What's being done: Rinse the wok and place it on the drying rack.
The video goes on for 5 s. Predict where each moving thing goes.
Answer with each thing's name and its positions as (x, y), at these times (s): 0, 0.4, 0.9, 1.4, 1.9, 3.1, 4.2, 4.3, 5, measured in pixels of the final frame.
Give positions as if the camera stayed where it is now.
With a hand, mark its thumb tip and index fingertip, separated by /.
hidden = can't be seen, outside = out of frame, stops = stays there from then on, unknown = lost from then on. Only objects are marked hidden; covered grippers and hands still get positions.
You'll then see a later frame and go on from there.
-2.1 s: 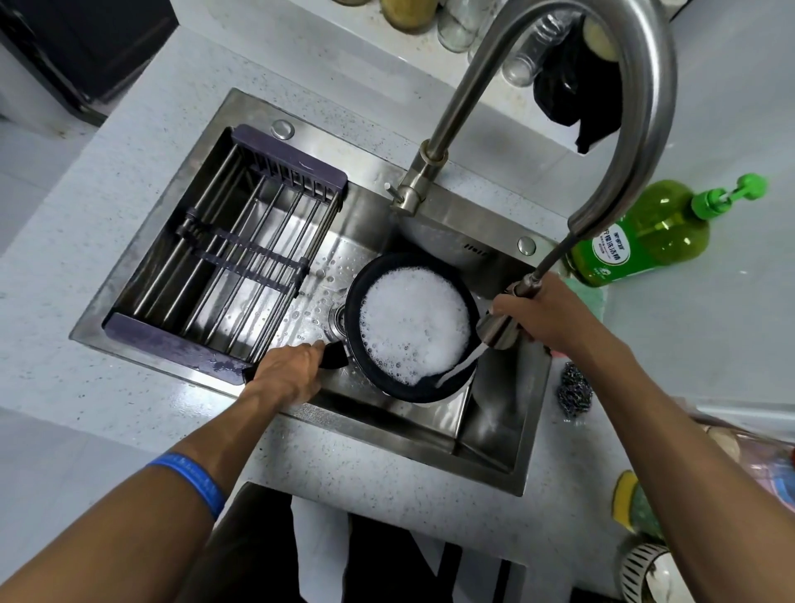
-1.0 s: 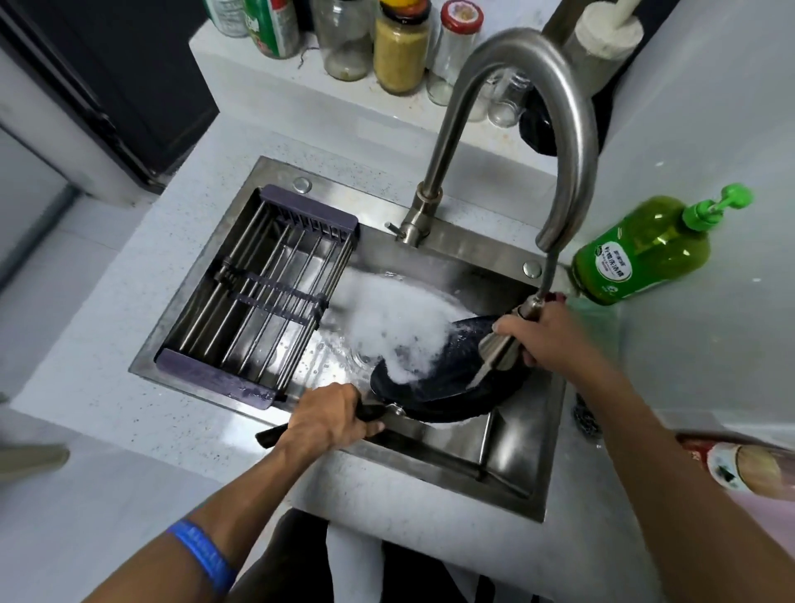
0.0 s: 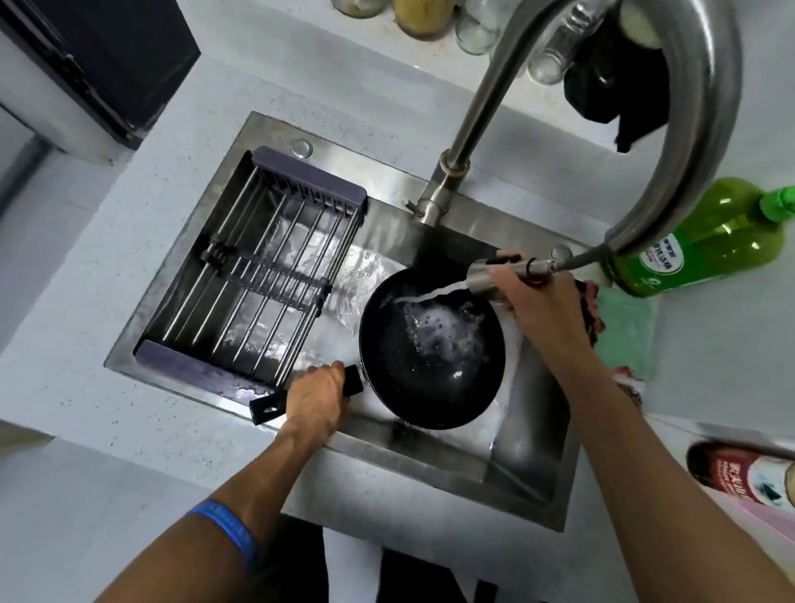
steel pull-out faucet spray head: (503, 274) (546, 280) (604, 296) stops
left hand: (342, 388)/(339, 372) (347, 387)/(340, 367) (347, 378)/(342, 366) (349, 373)/(345, 362) (352, 377)/(348, 365) (338, 373)/(342, 360) (340, 374)/(341, 363) (341, 375)/(342, 364) (348, 381)/(348, 358)
right hand: (494, 270)/(490, 273) (566, 292)/(555, 287) (399, 360)/(410, 334) (395, 335)/(412, 315) (429, 322)/(450, 314) (419, 369)/(435, 344) (381, 327)/(394, 297) (409, 319)/(428, 294) (443, 380)/(444, 376)

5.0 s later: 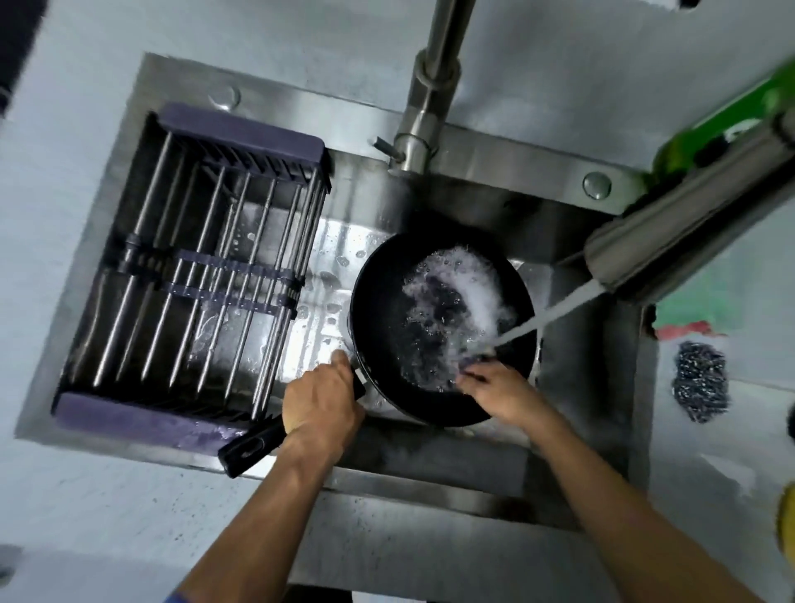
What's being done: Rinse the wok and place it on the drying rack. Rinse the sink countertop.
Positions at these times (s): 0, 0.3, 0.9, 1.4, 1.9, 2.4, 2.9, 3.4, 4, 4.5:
black wok with handle: (442, 327) (445, 331) (461, 357) (476, 346) (463, 344) (340, 360) (27, 244) (44, 251) (23, 273) (23, 273)
steel pull-out faucet spray head: (677, 224) (625, 207) (596, 215) (570, 216) (535, 223) (557, 207) (513, 213) (489, 213) (446, 210) (465, 193)
left hand: (345, 392)/(340, 363) (343, 400)/(330, 357) (391, 416)/(342, 405) (374, 465)/(368, 461) (359, 484)/(352, 468) (306, 561)/outside (104, 479)/(62, 519) (82, 422)/(58, 438) (249, 447)/(249, 408) (264, 412)/(271, 345)
right hand: (465, 369)/(464, 362) (583, 290)/(641, 240) (640, 189)/(683, 238) (622, 206)/(629, 229) (573, 224)/(566, 210) (595, 213)/(597, 209) (527, 213)/(523, 227) (467, 214)/(458, 193) (402, 204)/(388, 171) (431, 192)/(423, 152)

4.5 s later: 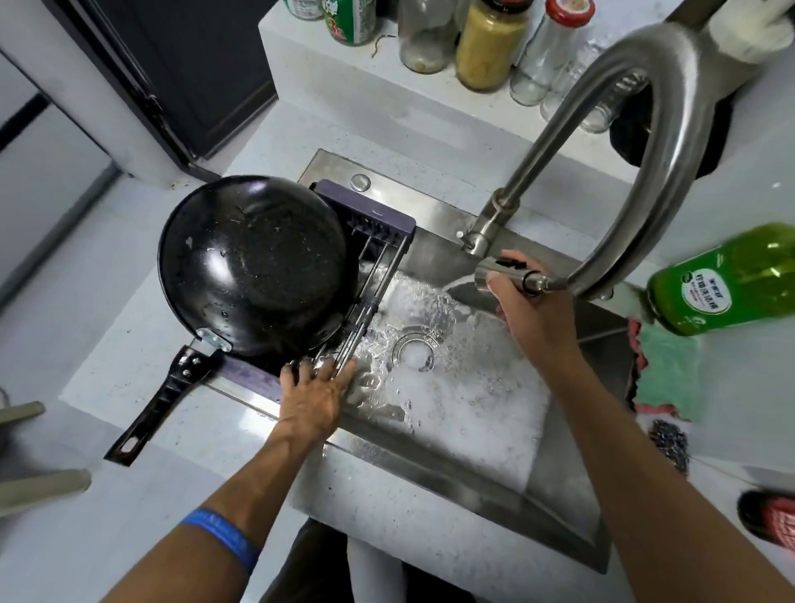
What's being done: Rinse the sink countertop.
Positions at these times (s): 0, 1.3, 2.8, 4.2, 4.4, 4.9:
steel pull-out faucet spray head: (507, 277) (627, 360) (498, 336) stops
left hand: (336, 397)/(352, 351) (377, 438)/(372, 422) (346, 438)/(317, 372) (348, 438)/(307, 372) stops
right hand: (494, 275)/(495, 254) (601, 357)/(623, 370) (484, 334)/(483, 339) stops

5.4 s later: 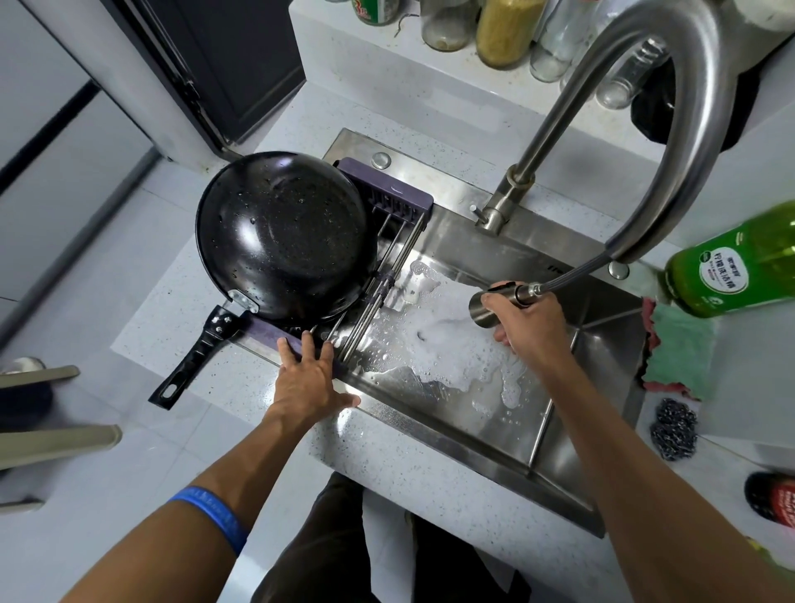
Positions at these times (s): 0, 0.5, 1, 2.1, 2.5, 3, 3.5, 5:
steel pull-out faucet spray head: (499, 302) (507, 259) (592, 270) (535, 329) (523, 303) (515, 300) (514, 298) (517, 306)
right hand: (486, 295)/(487, 307) (495, 261)/(499, 239) (576, 274)/(580, 287) (518, 323)/(526, 339) (509, 297)/(512, 310) (500, 295)/(503, 301) (503, 296)/(502, 302) (501, 303)/(502, 308)

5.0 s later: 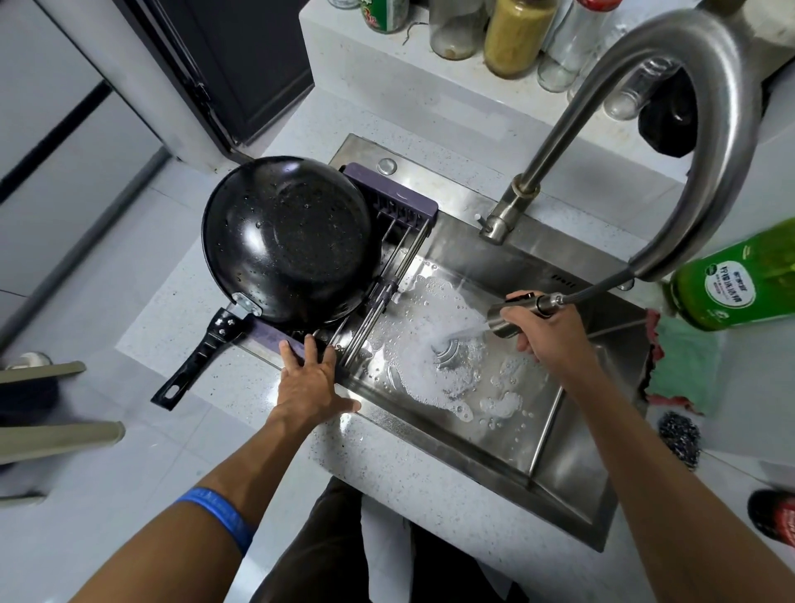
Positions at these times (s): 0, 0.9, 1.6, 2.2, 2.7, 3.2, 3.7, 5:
steel pull-out faucet spray head: (519, 316) (517, 330) (426, 308) (431, 236) (449, 231) (565, 282) (595, 313) (517, 315)
right hand: (503, 313)/(505, 318) (501, 325)/(506, 339) (415, 304)/(416, 329) (421, 237)/(424, 236) (433, 235)/(434, 237) (542, 287)/(545, 285) (576, 315)/(602, 316) (500, 310)/(506, 323)

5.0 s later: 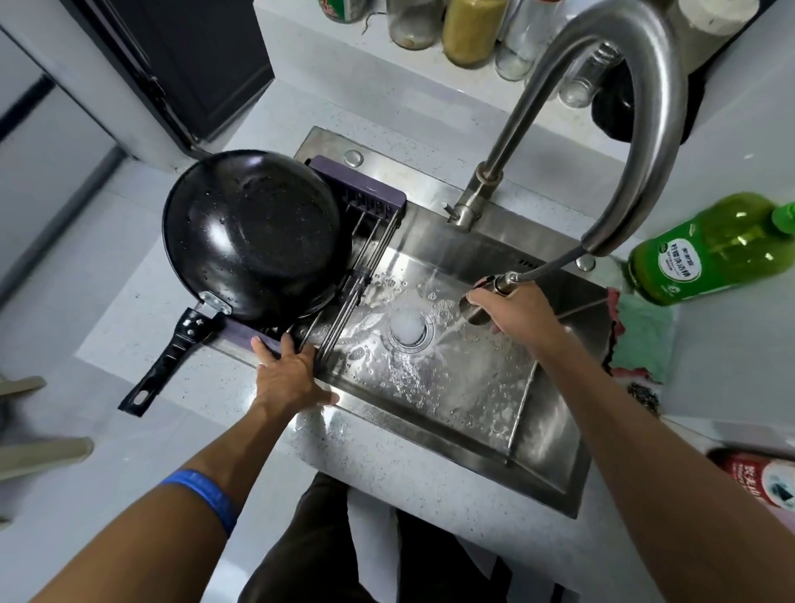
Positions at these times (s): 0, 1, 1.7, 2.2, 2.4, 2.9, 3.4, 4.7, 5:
steel pull-out faucet spray head: (486, 298) (468, 291) (474, 290) (472, 288) (476, 290) (475, 286) (478, 279) (490, 262) (492, 259)
right hand: (469, 294)/(476, 307) (455, 285)/(461, 299) (463, 285)/(468, 295) (458, 281)/(462, 289) (461, 285)/(463, 296) (462, 282)/(466, 292) (463, 276)/(464, 276) (473, 261)/(479, 243) (476, 258)/(481, 240)

